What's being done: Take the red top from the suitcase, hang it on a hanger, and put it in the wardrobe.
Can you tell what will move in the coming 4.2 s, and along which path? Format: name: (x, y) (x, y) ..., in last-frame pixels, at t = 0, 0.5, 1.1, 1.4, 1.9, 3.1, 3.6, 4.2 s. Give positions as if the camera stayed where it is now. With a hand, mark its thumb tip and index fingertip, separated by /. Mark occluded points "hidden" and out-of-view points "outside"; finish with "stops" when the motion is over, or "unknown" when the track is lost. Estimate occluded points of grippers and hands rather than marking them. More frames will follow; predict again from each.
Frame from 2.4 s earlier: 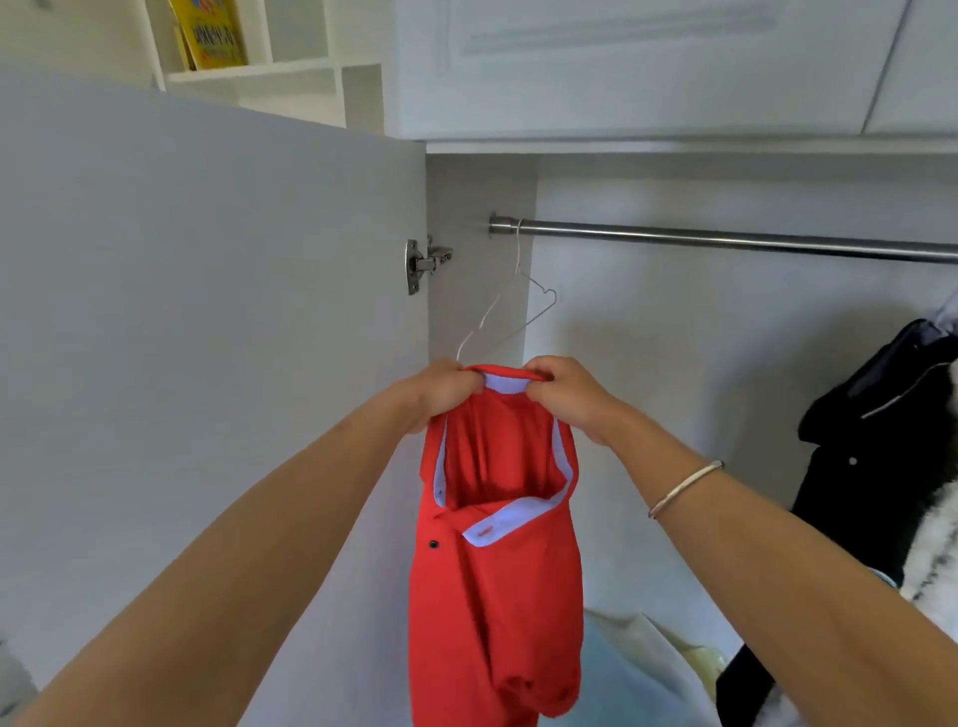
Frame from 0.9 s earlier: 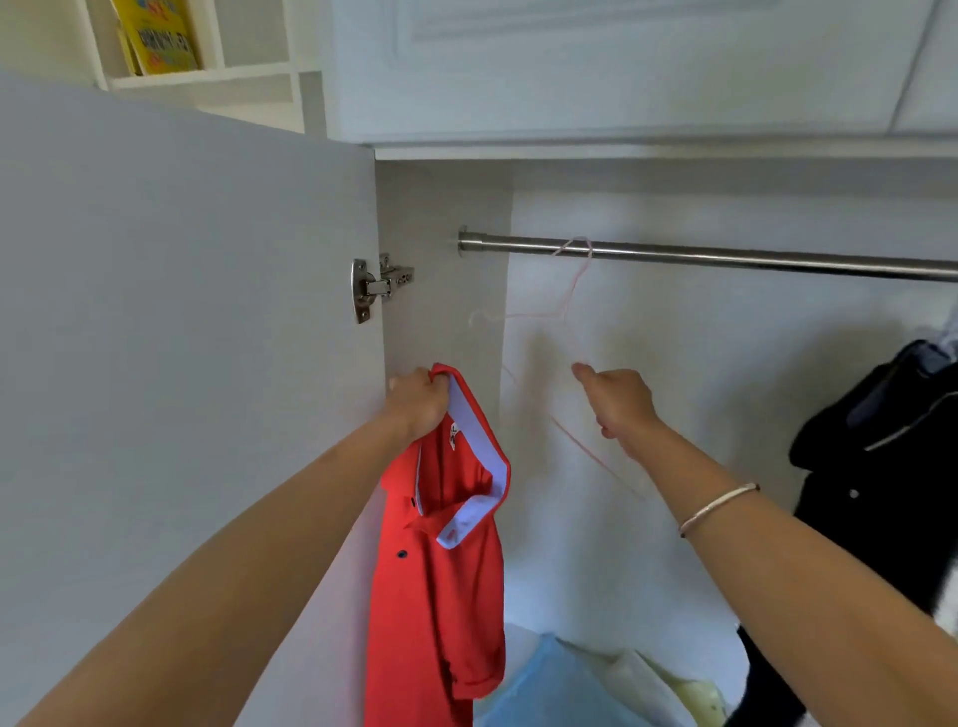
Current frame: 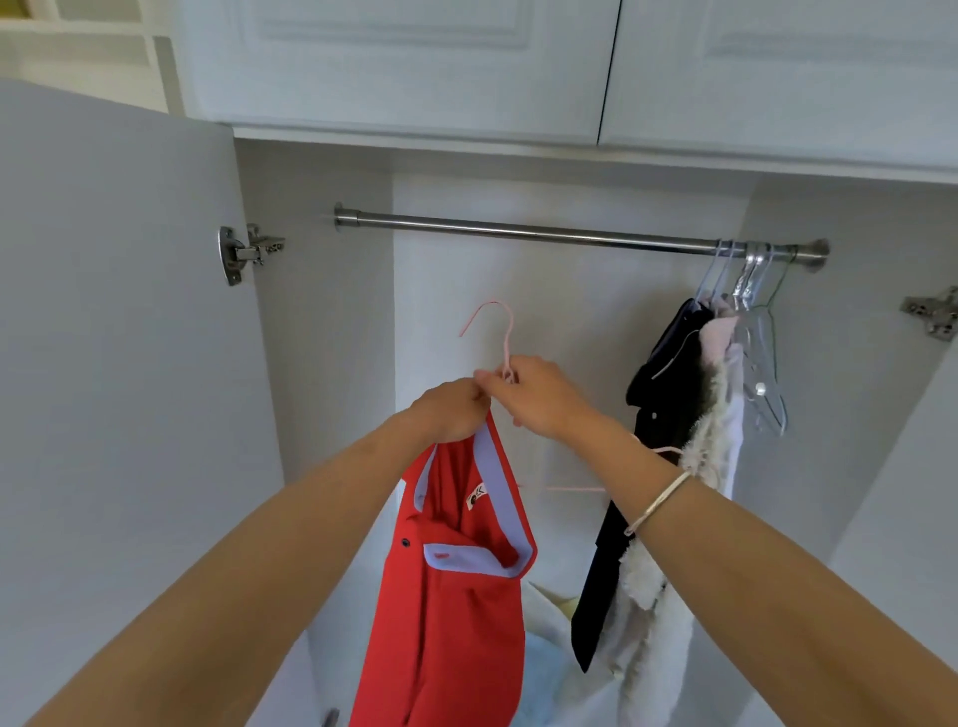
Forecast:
red polo shirt: (446, 592) (437, 588) (418, 528) (457, 539) (459, 550) (471, 537) (466, 540) (493, 537)
pink wire hanger: (516, 427) (609, 421) (522, 424) (542, 420) (511, 400) (439, 368) (453, 381) (448, 382)
left hand: (481, 394)/(487, 403) (410, 401)/(390, 406) (537, 366)/(545, 357) (438, 339)/(419, 337) (526, 360)/(487, 386) (447, 337)/(421, 350) (466, 355)/(469, 360) (465, 357)/(456, 370)
right hand: (479, 368)/(493, 395) (627, 380)/(640, 408) (534, 372)/(509, 408) (561, 362)/(548, 399) (529, 368)/(524, 379) (548, 426)/(527, 429) (615, 425)/(577, 432) (609, 381)/(615, 405)

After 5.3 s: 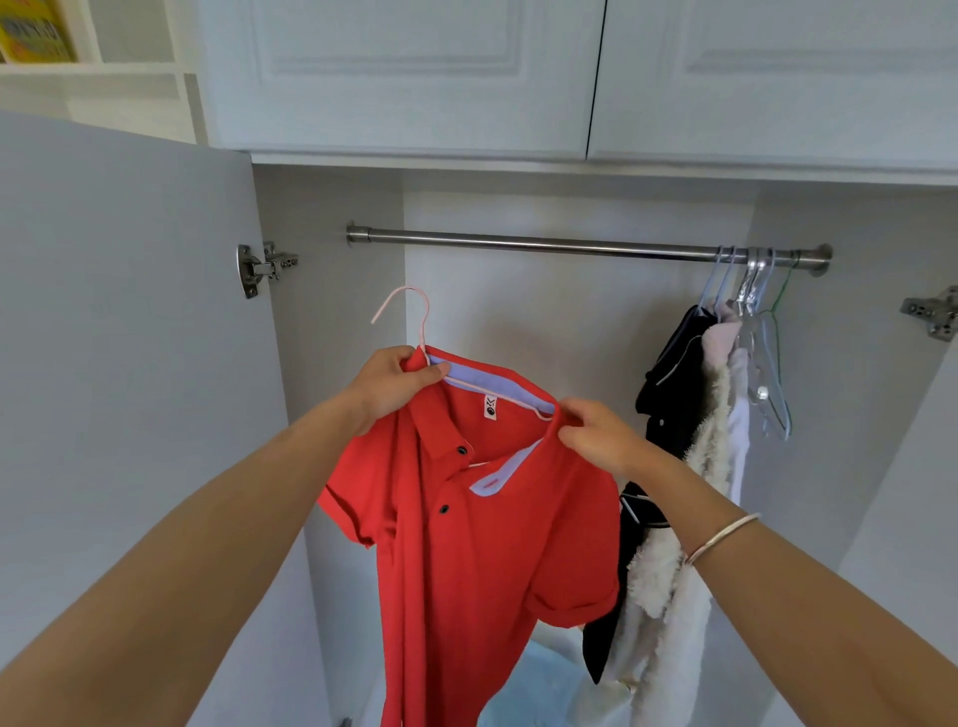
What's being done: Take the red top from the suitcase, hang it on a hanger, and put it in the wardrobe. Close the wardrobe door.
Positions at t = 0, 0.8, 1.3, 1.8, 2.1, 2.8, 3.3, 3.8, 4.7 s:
red polo shirt: (464, 540) (500, 543) (499, 541) (469, 514) (467, 493) (584, 427) (623, 404) (589, 421) (648, 493)
pink wire hanger: (442, 387) (543, 379) (508, 385) (485, 357) (488, 352) (611, 299) (635, 290) (624, 308) hidden
left hand: (448, 366)/(445, 368) (389, 363)/(380, 402) (464, 380)/(458, 383) (429, 348)/(419, 356) (445, 341)/(438, 332) (636, 310)/(648, 323) (652, 312)/(657, 324) (660, 355)/(667, 358) outside
right hand: (564, 434)/(545, 431) (587, 374)/(589, 394) (562, 365)/(575, 394) (584, 392)/(593, 418) (587, 372)/(607, 411) (626, 322)/(606, 327) (647, 330)/(635, 335) (660, 373)/(646, 379) unknown

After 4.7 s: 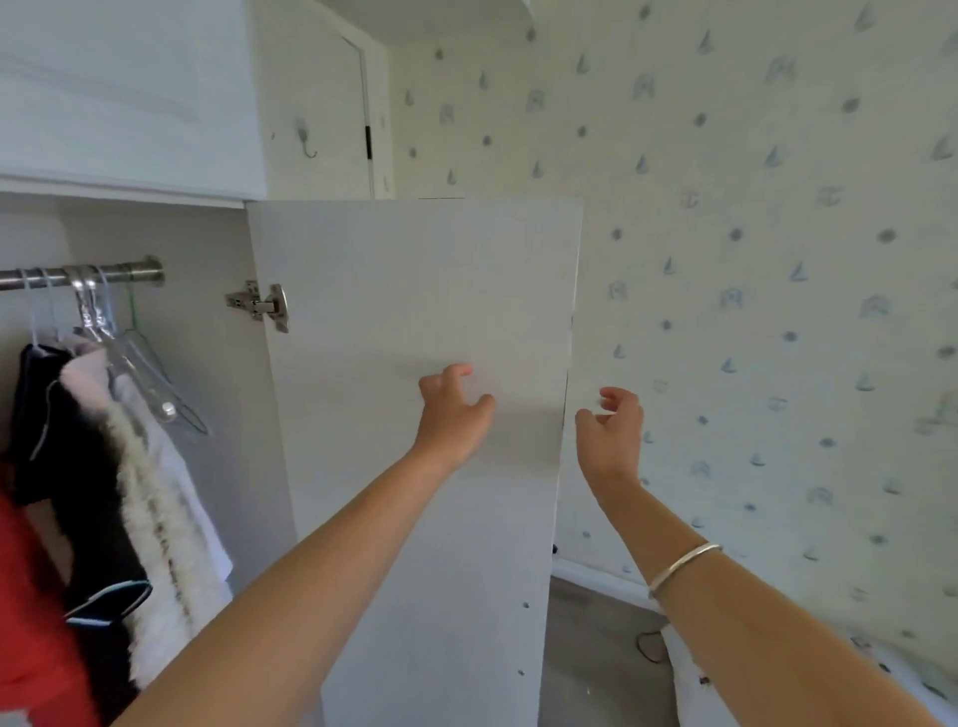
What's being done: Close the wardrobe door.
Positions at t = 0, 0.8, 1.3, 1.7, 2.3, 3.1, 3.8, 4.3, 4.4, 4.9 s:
white wardrobe door: (419, 465) (428, 559) (286, 654) (225, 611) (199, 504) (196, 476) (150, 494) stops
left hand: (482, 393)/(470, 367) (527, 470)/(440, 409) (164, 616)/(176, 600) outside outside outside unknown
right hand: (587, 415)/(598, 390) (521, 470)/(517, 486) outside/(207, 600) outside outside outside unknown

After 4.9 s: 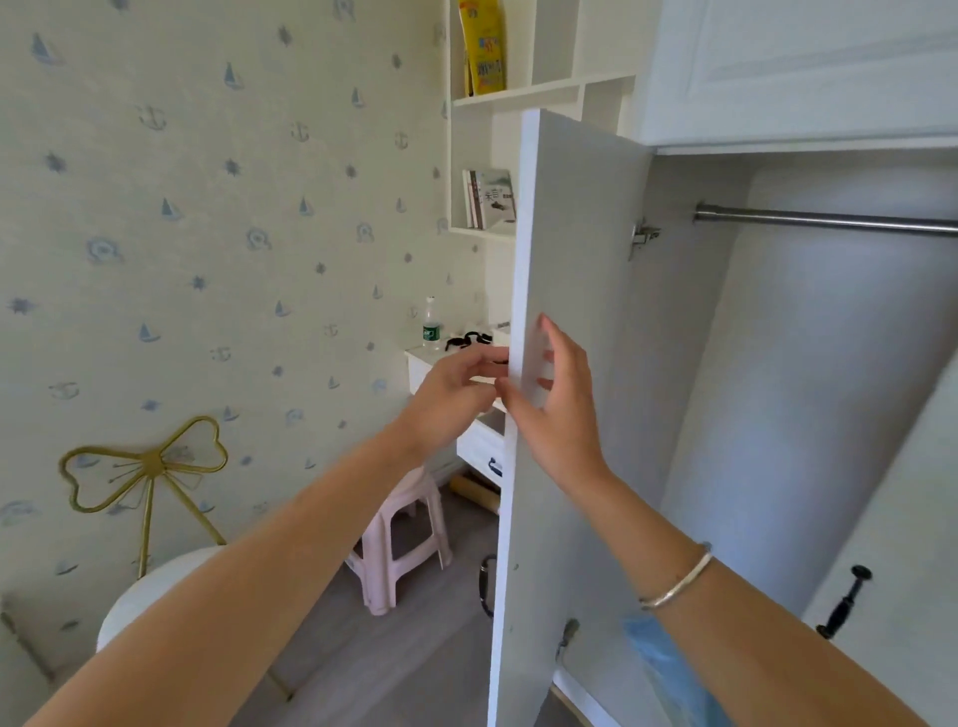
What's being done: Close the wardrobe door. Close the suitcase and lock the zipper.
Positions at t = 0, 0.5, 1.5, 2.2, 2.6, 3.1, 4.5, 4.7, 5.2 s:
white wardrobe door: (569, 420) (749, 460) (742, 381) (752, 397) (752, 397) hidden hidden hidden hidden
left hand: (482, 398)/(518, 360) (733, 447)/(801, 397) (853, 402)/(914, 366) (746, 402)/(762, 404) (522, 467)/(526, 470) outside unknown
right hand: (498, 379)/(543, 316) (816, 394)/(874, 328) (926, 371)/outside (798, 385)/(796, 351) (576, 460)/(555, 456) outside unknown

